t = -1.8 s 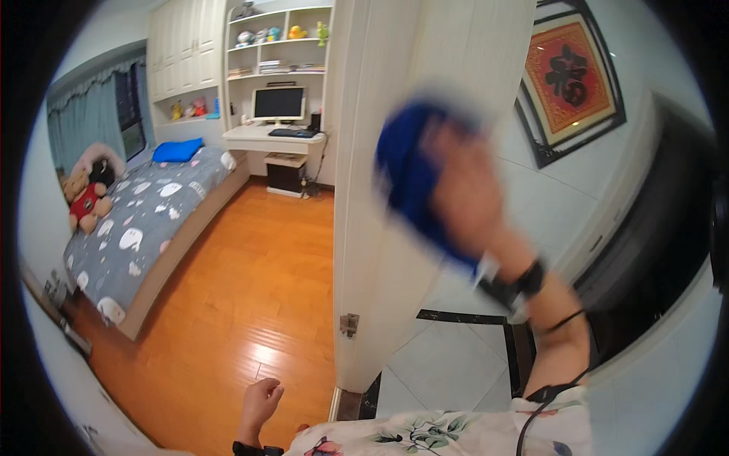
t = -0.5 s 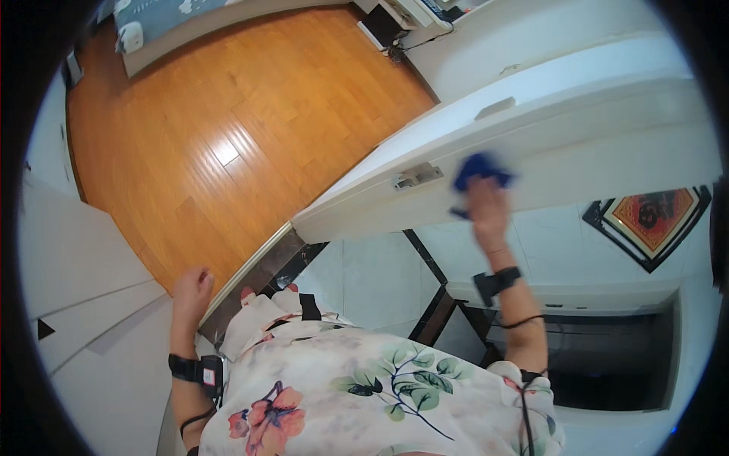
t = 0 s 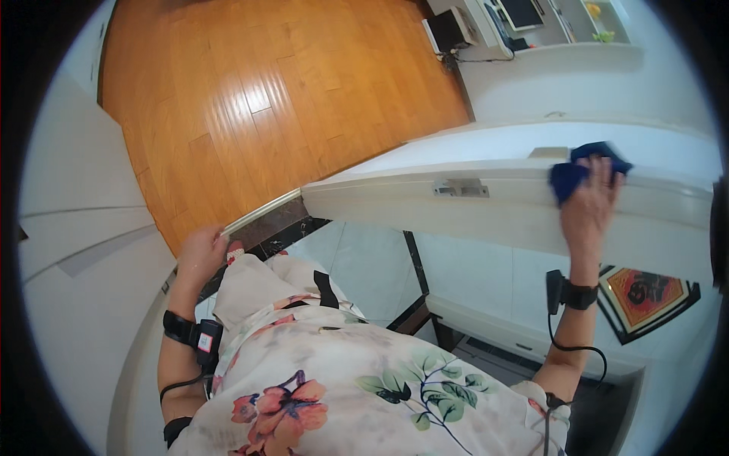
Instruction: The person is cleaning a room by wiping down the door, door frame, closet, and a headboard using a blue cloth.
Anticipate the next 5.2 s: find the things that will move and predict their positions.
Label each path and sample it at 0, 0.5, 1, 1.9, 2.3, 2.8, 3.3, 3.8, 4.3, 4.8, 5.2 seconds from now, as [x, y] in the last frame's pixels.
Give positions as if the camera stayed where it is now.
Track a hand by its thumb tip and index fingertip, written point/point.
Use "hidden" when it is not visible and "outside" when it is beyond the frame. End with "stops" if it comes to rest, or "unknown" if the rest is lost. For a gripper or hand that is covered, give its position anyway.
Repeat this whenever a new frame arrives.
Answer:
blue cloth: [583, 169] [369, 188] [347, 201] [324, 203] [368, 216] [323, 218] [355, 232] [430, 233] [672, 216] [510, 209] [406, 298]
left hand: [224, 238]/[220, 234] [202, 309]/[195, 303] [292, 344]/[286, 341] [296, 341]/[287, 342] [292, 339]/[285, 341] [289, 347]/[283, 345] [290, 341]/[285, 341] [257, 341]/[245, 338] [235, 287]/[229, 285] [230, 299]/[224, 299] [305, 333]/[297, 318]
right hand: [576, 180]/[585, 159] [370, 186]/[373, 184] [343, 203]/[346, 192] [328, 215]/[329, 211] [378, 227]/[373, 224] [326, 232]/[324, 230] [366, 246]/[360, 241] [443, 255]/[438, 248] [680, 219]/[692, 220] [494, 222]/[514, 205] [411, 292]/[401, 275]

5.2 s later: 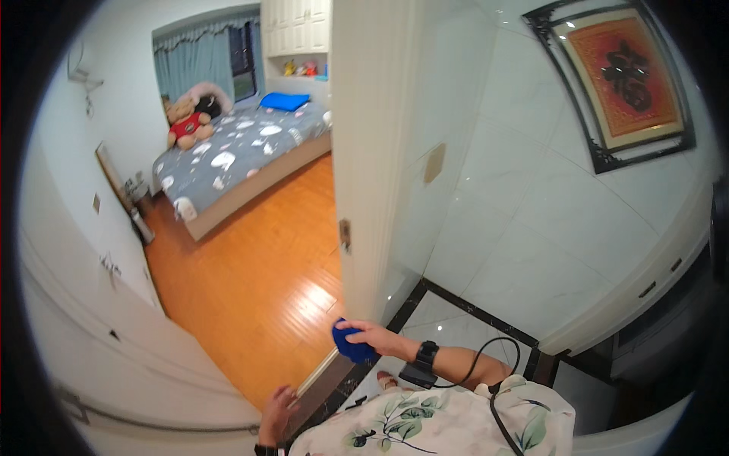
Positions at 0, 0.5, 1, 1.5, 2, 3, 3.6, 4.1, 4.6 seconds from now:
blue cloth: [353, 343] [321, 360] [315, 321] [352, 307] [356, 328] [364, 376] [356, 358] [389, 403] [439, 444]
left hand: [287, 389]/[290, 384] [298, 361]/[303, 359] [300, 314]/[306, 318] [247, 165]/[259, 179] [276, 221]/[285, 224] [401, 172]/[414, 169] [359, 344]/[374, 343] [411, 403]/[404, 398] [437, 437]/[444, 439]
right hand: [347, 335]/[337, 325] [332, 343]/[327, 342] [312, 302]/[304, 316] [349, 291]/[347, 295] [392, 226]/[400, 220] [382, 369]/[384, 369] [361, 372]/[367, 362] [392, 425]/[407, 422] outside

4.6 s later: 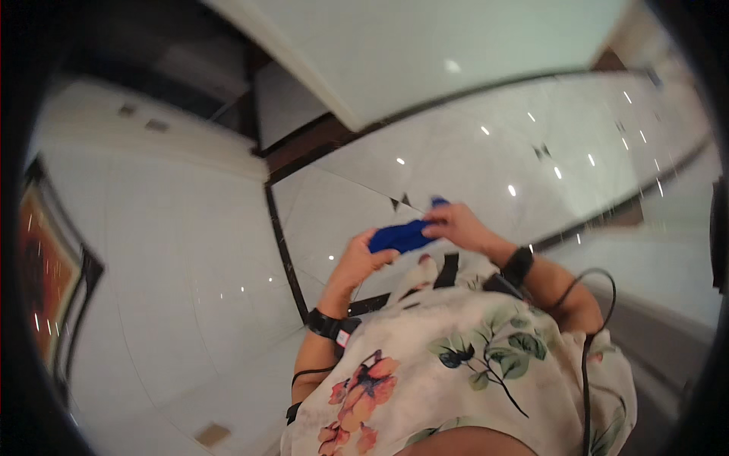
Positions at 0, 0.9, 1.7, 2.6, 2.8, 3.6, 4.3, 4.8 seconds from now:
blue cloth: [402, 236] [609, 144] hidden hidden hidden hidden hidden [659, 262]
left hand: [399, 250]/[395, 237] [480, 104]/[476, 96] [525, 70]/[523, 72] [608, 110]/[606, 110] [625, 132]/[622, 132] [631, 142]/[629, 142] [632, 158]/[630, 157] [630, 127]/[627, 127]
right hand: [429, 229]/[426, 220] [609, 142]/[602, 125] unknown

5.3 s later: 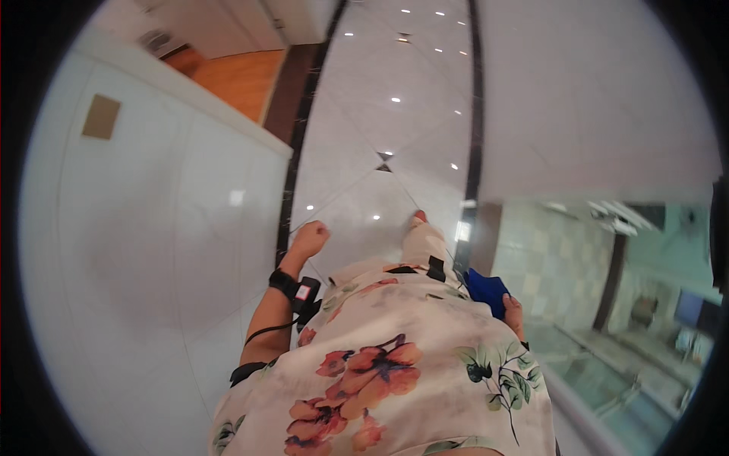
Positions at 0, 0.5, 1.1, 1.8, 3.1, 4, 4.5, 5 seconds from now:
blue cloth: [486, 292] [443, 152] [377, 72] outside hidden hidden outside hidden
left hand: [324, 230]/[322, 229] [288, 218]/[285, 223] [259, 137]/[258, 142] [239, 103]/[242, 110] [199, 61]/[201, 64] [217, 61]/[218, 62] [206, 48]/[205, 51] [214, 43]/[212, 46]
right hand: [504, 290]/[498, 292] [451, 148]/[452, 155] [379, 54]/[375, 61] outside unknown

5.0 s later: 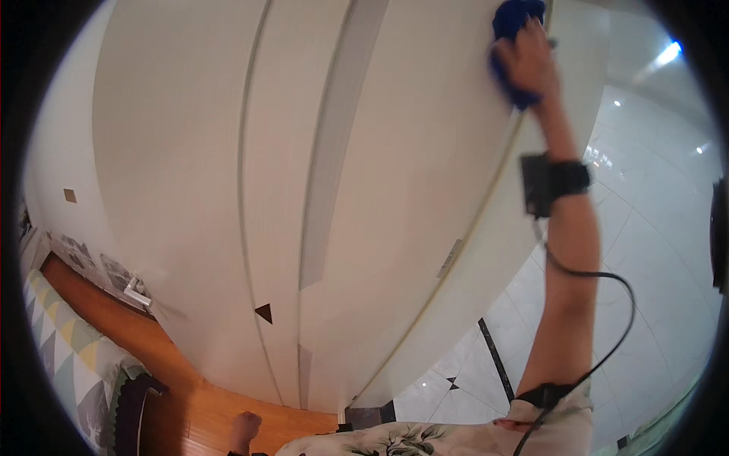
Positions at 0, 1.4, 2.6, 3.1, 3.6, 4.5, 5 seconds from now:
blue cloth: [516, 48] [303, 58] [178, 258] [200, 306] outside hidden hidden
left hand: [259, 417]/[252, 417] [231, 451]/[229, 451] outside outside unknown
right hand: [502, 39]/[518, 30] [289, 65]/[293, 30] [180, 267]/[171, 256] [210, 315]/[196, 301] outside unknown

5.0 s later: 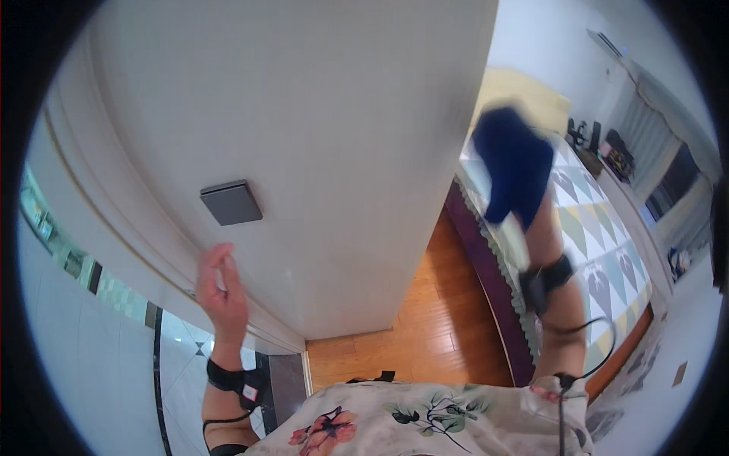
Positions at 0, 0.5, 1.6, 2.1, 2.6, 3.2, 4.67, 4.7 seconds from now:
blue cloth: [513, 163] [397, 216] hidden [263, 192] [481, 153] [182, 30] [273, 328] [277, 327]
left hand: [227, 259]/[228, 249] [177, 215]/[143, 200] [258, 231]/[239, 215] [229, 228]/[213, 208] [226, 239]/[205, 217] [269, 305]/[261, 294] [249, 309]/[263, 298] [252, 307]/[267, 296]
right hand: [514, 167]/[514, 139] [402, 224]/[378, 218] unknown

